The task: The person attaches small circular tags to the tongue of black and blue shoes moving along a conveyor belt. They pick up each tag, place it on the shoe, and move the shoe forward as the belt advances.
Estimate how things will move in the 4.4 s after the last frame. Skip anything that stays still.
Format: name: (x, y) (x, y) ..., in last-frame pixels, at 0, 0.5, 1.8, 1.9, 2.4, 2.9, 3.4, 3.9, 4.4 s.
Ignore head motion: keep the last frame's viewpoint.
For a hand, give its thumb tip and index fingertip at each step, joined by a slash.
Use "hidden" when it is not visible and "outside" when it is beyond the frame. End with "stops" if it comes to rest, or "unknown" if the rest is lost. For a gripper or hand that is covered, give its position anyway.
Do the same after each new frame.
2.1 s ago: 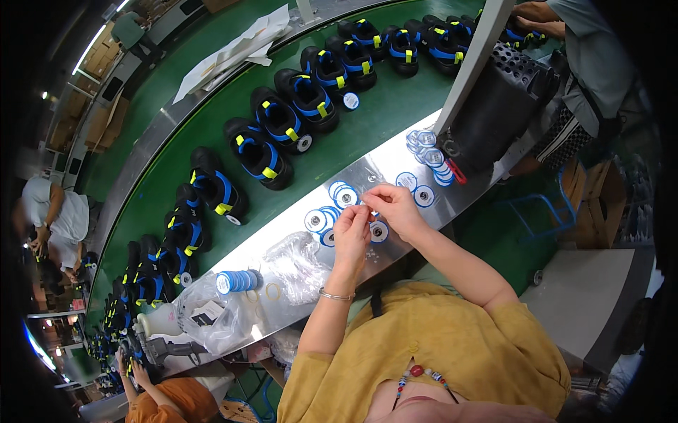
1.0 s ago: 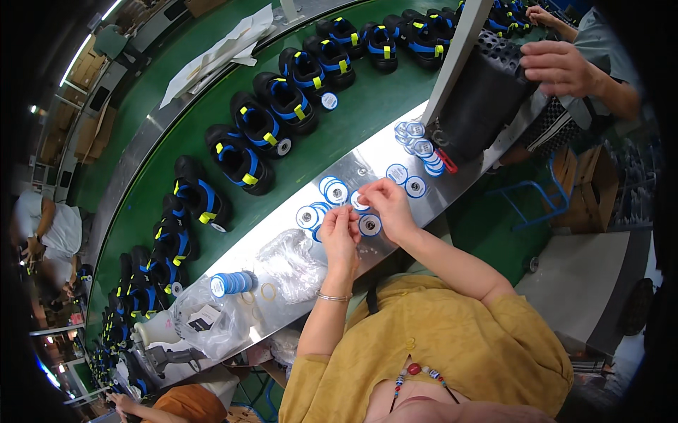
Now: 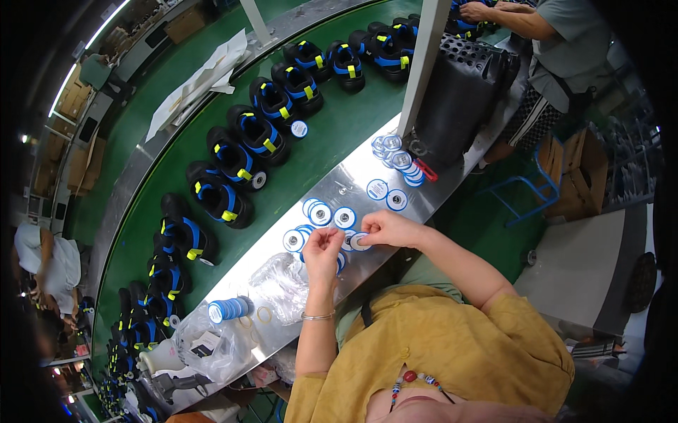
round blue and white tag: (359, 241) (360, 229) (350, 206) (350, 204) (360, 208) (370, 217) (396, 198) (420, 180) (423, 174)
left hand: (341, 232)/(337, 231) (361, 234)/(358, 233) (347, 207)/(341, 208) (348, 206)/(341, 207) (366, 208)/(361, 205) (363, 202)/(363, 205) (360, 195)/(360, 201) (347, 185)/(349, 194) (363, 194)/(370, 196)
right hand: (361, 242)/(369, 238) (364, 234)/(366, 223) (368, 199)/(372, 197) (367, 200)/(371, 199) (370, 192)/(367, 192) (376, 206)/(374, 202) (378, 204)/(382, 203) (413, 177)/(418, 178) (405, 170)/(410, 169)

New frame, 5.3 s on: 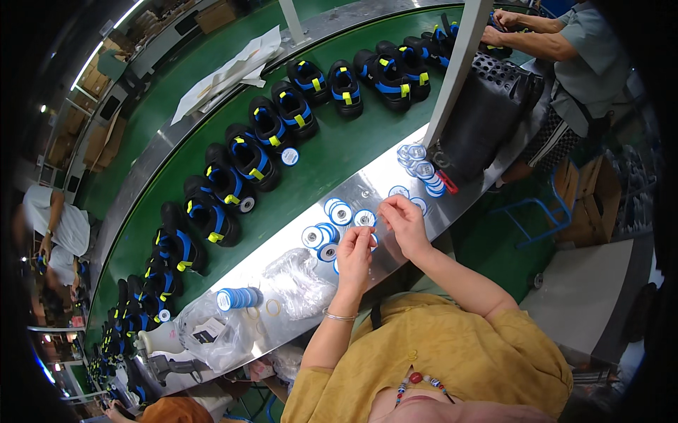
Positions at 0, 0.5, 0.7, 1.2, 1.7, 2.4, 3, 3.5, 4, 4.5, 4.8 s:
round blue and white tag: (364, 219) (364, 219) (364, 219) (364, 219) (382, 214) (379, 216) (378, 208) (382, 210) (385, 228) (428, 198) (428, 200)
left hand: (367, 228)/(374, 230) (356, 223)/(367, 225) (351, 223)/(360, 226) (333, 223)/(338, 226) (343, 220)/(347, 224) (381, 208)/(376, 207) (387, 204)/(383, 201) (384, 199)/(387, 204) (391, 196)/(390, 201) (383, 190)/(389, 193) (391, 191)/(401, 196)
right hand: (381, 207)/(380, 209) (394, 189)/(391, 190) (401, 178)/(401, 178) (377, 220)/(381, 207) (382, 212)/(387, 207) (390, 192)/(385, 189) (396, 197)/(389, 189) (398, 200)/(388, 193) (401, 202)/(397, 201) (443, 172)/(448, 173) (435, 164)/(441, 164)

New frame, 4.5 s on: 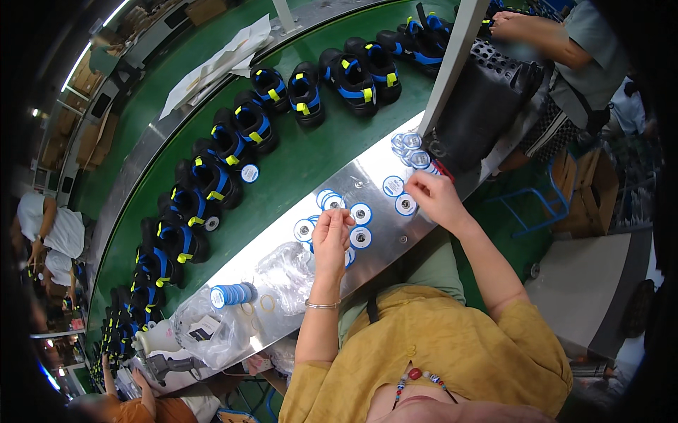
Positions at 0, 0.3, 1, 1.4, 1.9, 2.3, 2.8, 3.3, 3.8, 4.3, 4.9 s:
round blue and white tag: (360, 237) (360, 237) (360, 237) (360, 237) (360, 237) (360, 237) (360, 237) (378, 224) (365, 216) (361, 205) (360, 205)
left hand: (337, 212)/(346, 214) (348, 212)/(359, 217) (357, 215)/(366, 218) (358, 212)/(368, 216) (342, 213)/(351, 215) (344, 205)/(352, 209) (360, 205)/(362, 208) (394, 220)/(382, 208) (387, 200)/(381, 203) (388, 184)/(385, 187) (390, 181)/(387, 189)
right hand: (408, 189)/(413, 190) (402, 178)/(409, 176) (371, 204)/(369, 206) (367, 199)/(367, 204) (395, 176)/(392, 180) (387, 208)/(390, 206) (386, 224)/(392, 211) (401, 218)/(404, 202) (412, 200)/(406, 198) (403, 190)/(397, 182) (408, 182)/(402, 175)

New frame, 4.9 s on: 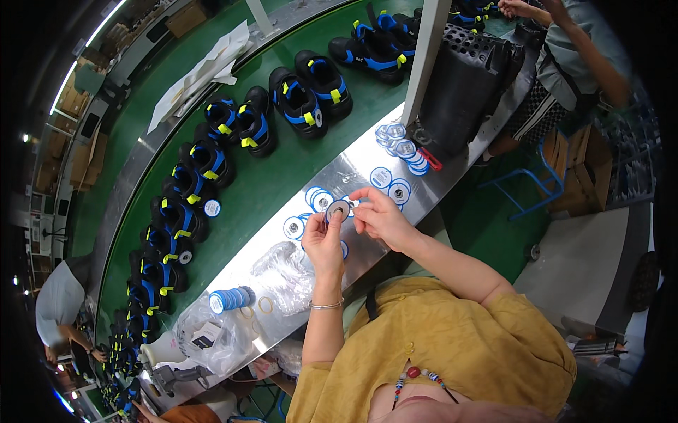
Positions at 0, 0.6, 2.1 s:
round blue and white tag: (338, 213) (349, 217) (403, 195)
left hand: (336, 211)/(334, 218) (341, 211)/(343, 209) (346, 199)/(358, 202)
right hand: (355, 211)/(349, 202) (360, 209)/(349, 198) (402, 161)/(407, 160)

